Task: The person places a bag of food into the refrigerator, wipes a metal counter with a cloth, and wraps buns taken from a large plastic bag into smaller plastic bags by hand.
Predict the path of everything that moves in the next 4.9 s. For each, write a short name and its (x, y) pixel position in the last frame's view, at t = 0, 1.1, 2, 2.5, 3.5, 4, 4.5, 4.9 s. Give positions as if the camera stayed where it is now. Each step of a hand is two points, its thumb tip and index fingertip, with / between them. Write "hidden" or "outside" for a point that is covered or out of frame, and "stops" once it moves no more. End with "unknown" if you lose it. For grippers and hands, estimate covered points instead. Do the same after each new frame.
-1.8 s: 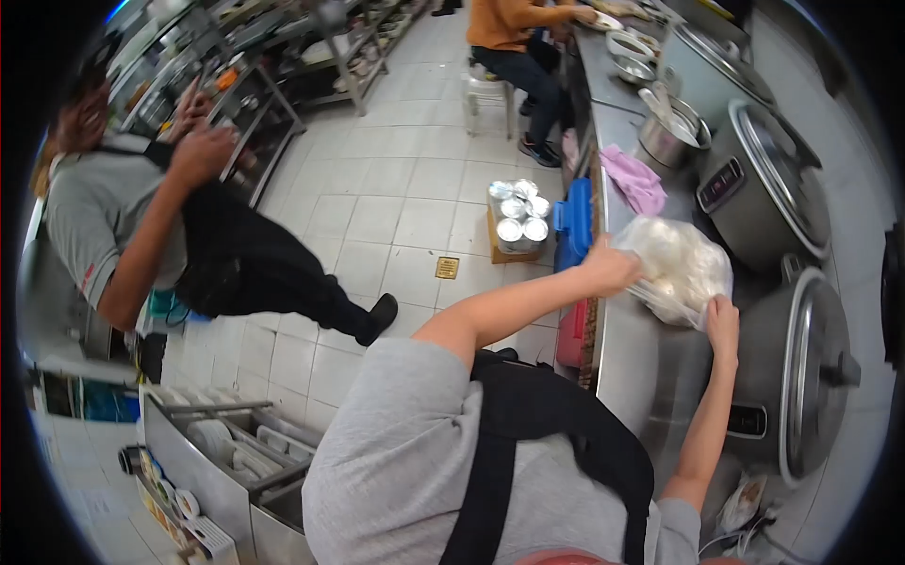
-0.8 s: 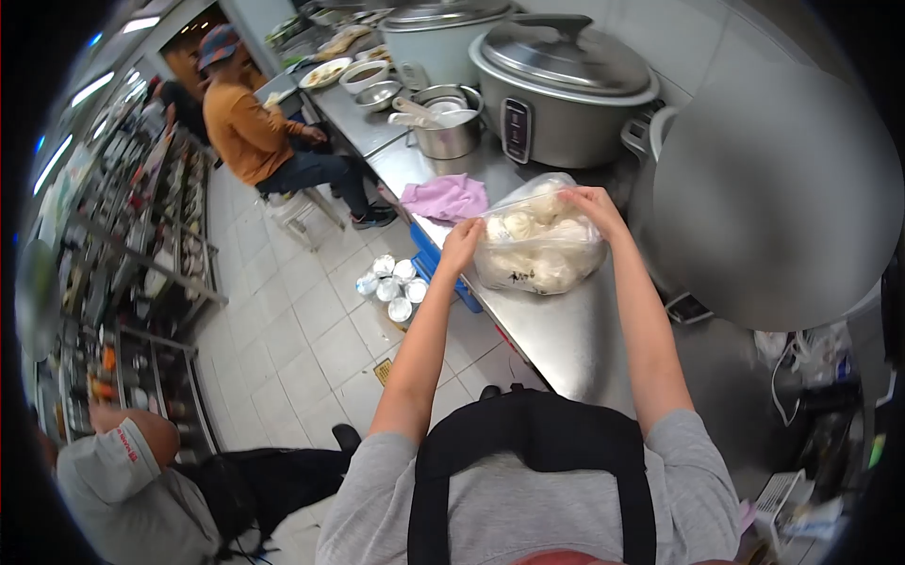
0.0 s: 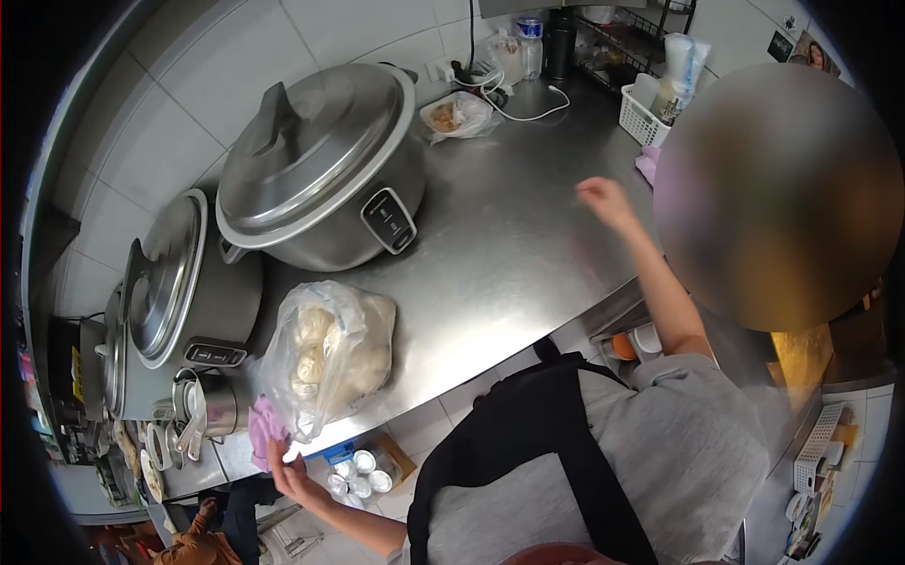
small clear bag with two buns: hidden hidden (284, 405) (431, 325) (499, 337) (480, 366) (479, 357) (495, 335)
left hand: (284, 468)/(272, 443) (420, 341)/(369, 338) (320, 441)/(290, 430) (408, 364)/(406, 327) (490, 365)/(456, 340) (469, 379)/(471, 353) (477, 370)/(470, 350) (508, 358)/(492, 355)
right hand: (580, 191)/(578, 188) (504, 271)/(479, 280) (244, 363)/(244, 352) (450, 269)/(446, 265) (521, 337)/(479, 313) (500, 338)/(486, 341) (506, 342)/(492, 342) (513, 321)/(505, 320)

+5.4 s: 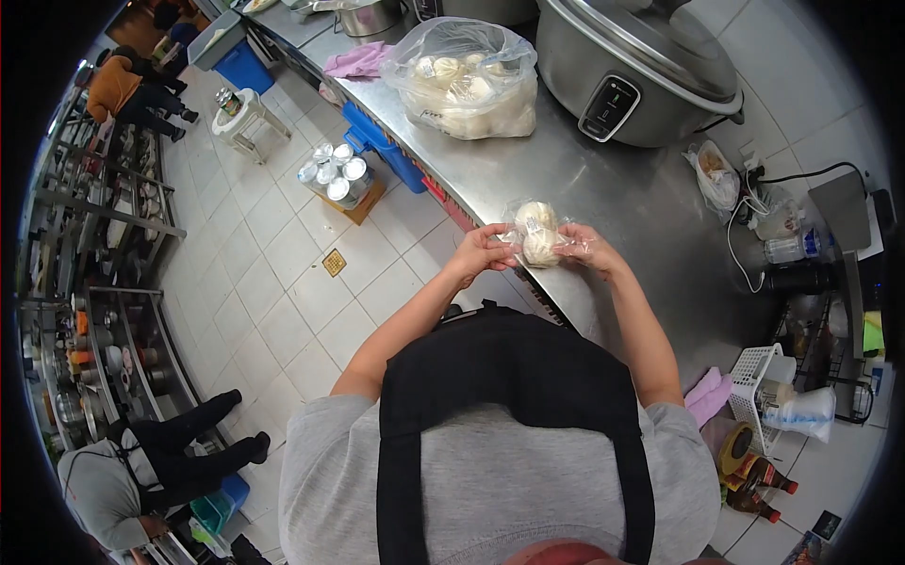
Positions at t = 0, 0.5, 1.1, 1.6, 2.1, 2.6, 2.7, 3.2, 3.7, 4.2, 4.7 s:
small clear bag with two buns: (537, 234) (545, 231) (541, 235) (536, 225) (524, 224) (523, 221) (528, 222) (532, 225) (559, 228) (579, 223) (594, 214)
left hand: (513, 247)/(512, 229) (513, 249)/(514, 223) (526, 222)/(538, 198) (588, 291)/(605, 247) (573, 289)/(608, 259) (564, 276)/(609, 261) (559, 277)/(602, 261) (515, 218)/(513, 215) (529, 212)/(527, 206) (556, 189)/(554, 182) (557, 174)/(555, 164)
right hand: (552, 250)/(552, 239) (561, 242)/(559, 235) (562, 249)/(560, 235) (558, 245)/(559, 232) (555, 234)/(555, 223) (551, 237)/(551, 226) (559, 243)/(558, 232) (535, 256)/(543, 219) (574, 243)/(574, 224) (600, 236)/(595, 222) (625, 226)/(619, 215)

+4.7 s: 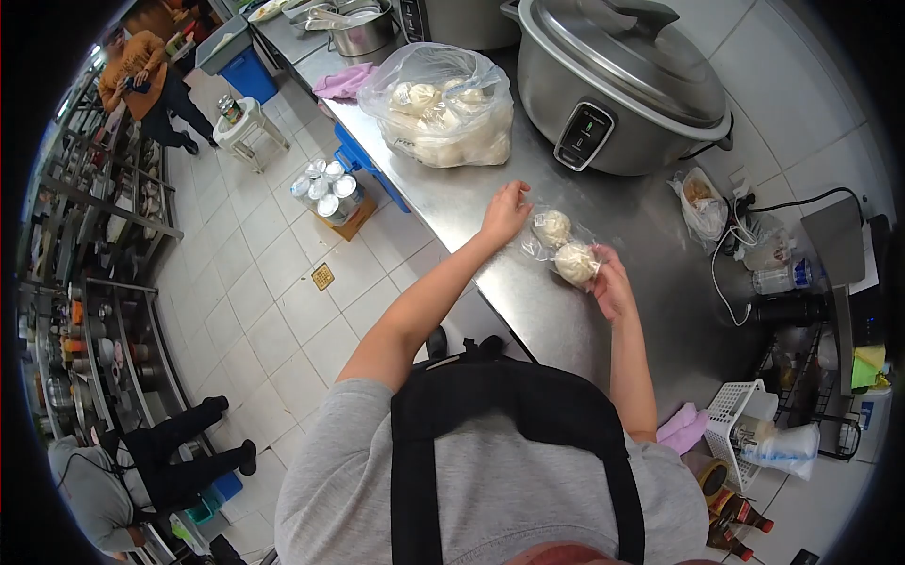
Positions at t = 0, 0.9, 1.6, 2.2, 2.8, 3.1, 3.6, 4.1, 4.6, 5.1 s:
small clear bag with two buns: (563, 246) (542, 246) (539, 245) (529, 252) (516, 251) (521, 254) (529, 263) (560, 254) (522, 230) (566, 255)
left hand: (528, 204)/(526, 194) (550, 297)/(552, 282) (546, 300)/(560, 270) (572, 322)/(587, 281) (577, 282)/(580, 271) (507, 257)/(502, 228) (545, 218)/(542, 208) (527, 231)/(534, 231) (484, 187)/(486, 180) (546, 205)/(542, 205)
right hand: (594, 260)/(589, 247) (535, 270)/(555, 251) (539, 295)/(534, 275) (551, 276)/(559, 243) (546, 279)/(547, 243) (550, 276)/(541, 250) (578, 290)/(575, 277) (618, 233)/(611, 232) (578, 180)/(584, 171) (635, 224)/(637, 218)

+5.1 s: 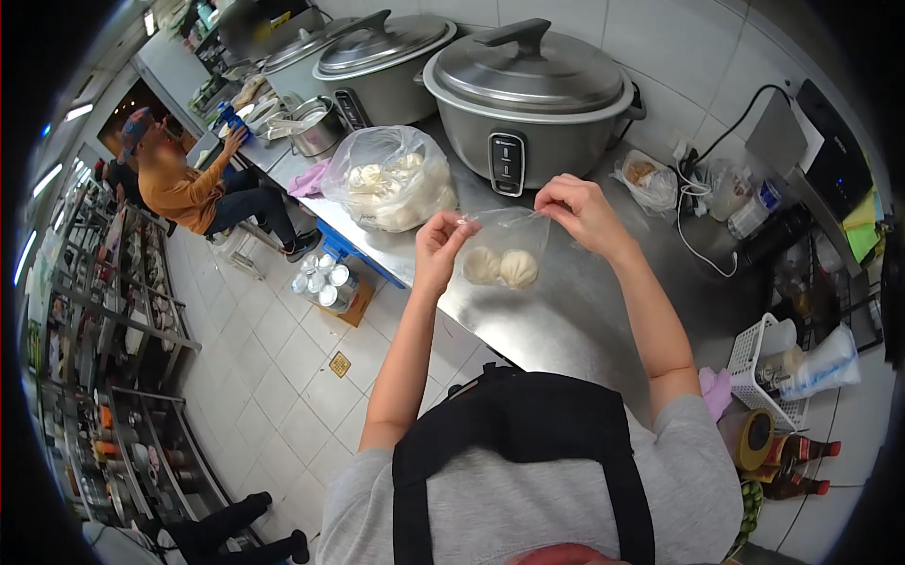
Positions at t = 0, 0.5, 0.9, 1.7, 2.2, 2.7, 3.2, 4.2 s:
small clear bag with two buns: (501, 260) (518, 263) (504, 234) (506, 259) (510, 258) (506, 257) (510, 268) (512, 312)
left hand: (472, 227)/(470, 227) (489, 230)/(487, 231) (473, 219)/(470, 220) (495, 267)/(493, 251) (481, 247)/(486, 241) (482, 248)/(459, 217) (504, 283)/(513, 255) (489, 315)/(489, 315)
right hand: (547, 211)/(546, 205) (557, 220)/(555, 220) (544, 203)/(544, 205) (550, 242)/(549, 239) (537, 242)/(535, 234) (543, 230)/(546, 235) (531, 283)/(527, 259) (540, 304)/(542, 305)

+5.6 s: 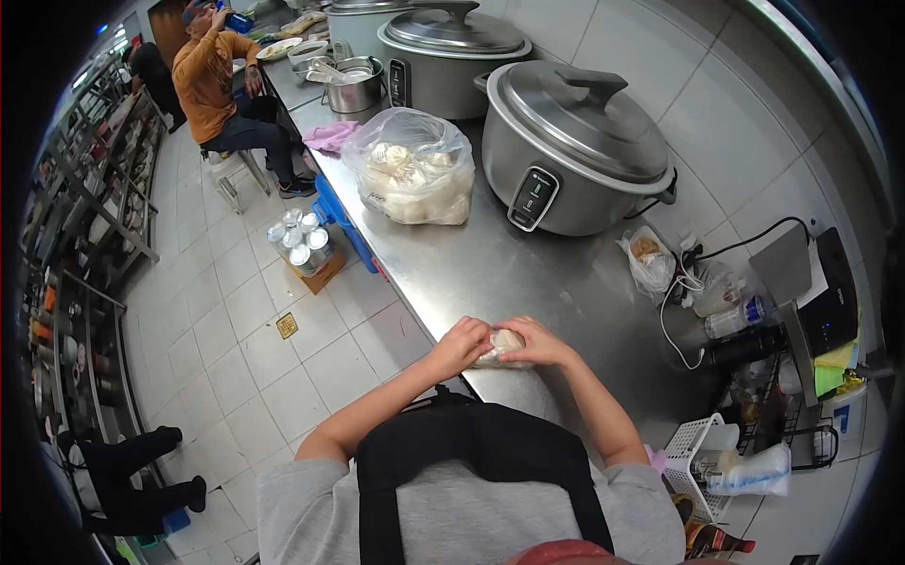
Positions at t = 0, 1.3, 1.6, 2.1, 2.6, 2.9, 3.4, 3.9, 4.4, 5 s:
small clear bag with two buns: (501, 343) (327, 267) (300, 258) (373, 259) (361, 278) (323, 295) (340, 296) (353, 314) (355, 317) (366, 292)
left hand: (490, 345)/(486, 338) (321, 265)/(334, 257) (288, 258)/(304, 249) (362, 252)/(381, 250) (356, 274)/(362, 266) (320, 293)/(325, 285) (334, 294)/(341, 286) (348, 310)/(354, 303) (351, 311)/(356, 301) (359, 284)/(364, 275)
right hand: (501, 360)/(497, 328) (371, 285)/(373, 266) (411, 323)/(404, 319) (648, 418)/(667, 414) (848, 391)/(850, 396) (859, 390)/(859, 398) (855, 393)/(854, 400) (853, 379)/(849, 384) (849, 370)/(843, 374) (844, 377)/(837, 385)

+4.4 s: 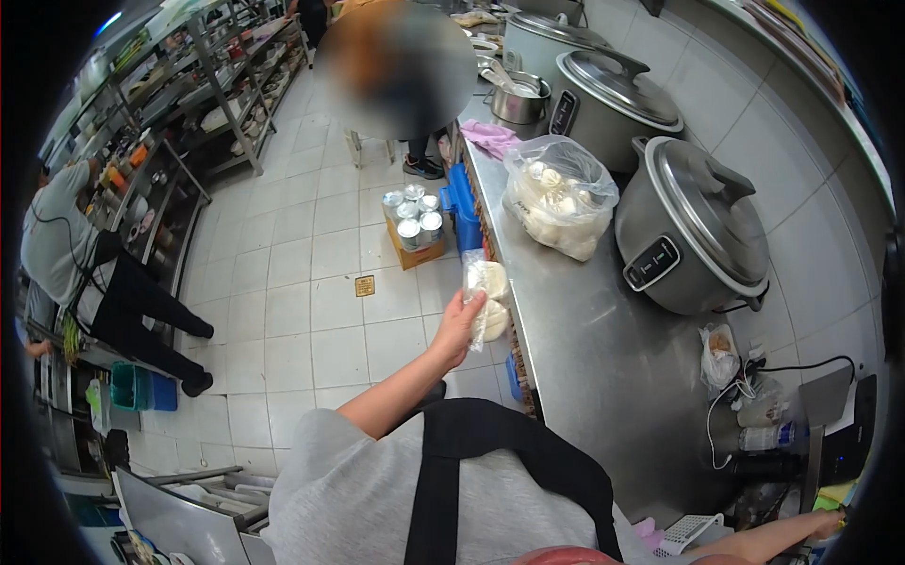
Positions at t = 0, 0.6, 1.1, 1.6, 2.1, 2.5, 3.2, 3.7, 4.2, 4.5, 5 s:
small clear bag with two buns: (486, 299) (507, 282) (597, 289) (588, 293) (576, 301) (603, 321) (600, 278) stops
small clear bag with two buns: hidden hidden hidden hidden hidden hidden hidden (562, 181) (550, 219) (561, 283) (570, 310)
left hand: (482, 293)/(484, 287) (501, 274)/(502, 268) (596, 284)/(593, 268) (588, 290)/(585, 275) (563, 288)/(570, 288) (581, 297)/(587, 302) (525, 183)/(528, 172) (543, 183)/(565, 166) (532, 189)/(567, 202) (524, 260)/(560, 279) (549, 287)/(565, 300)

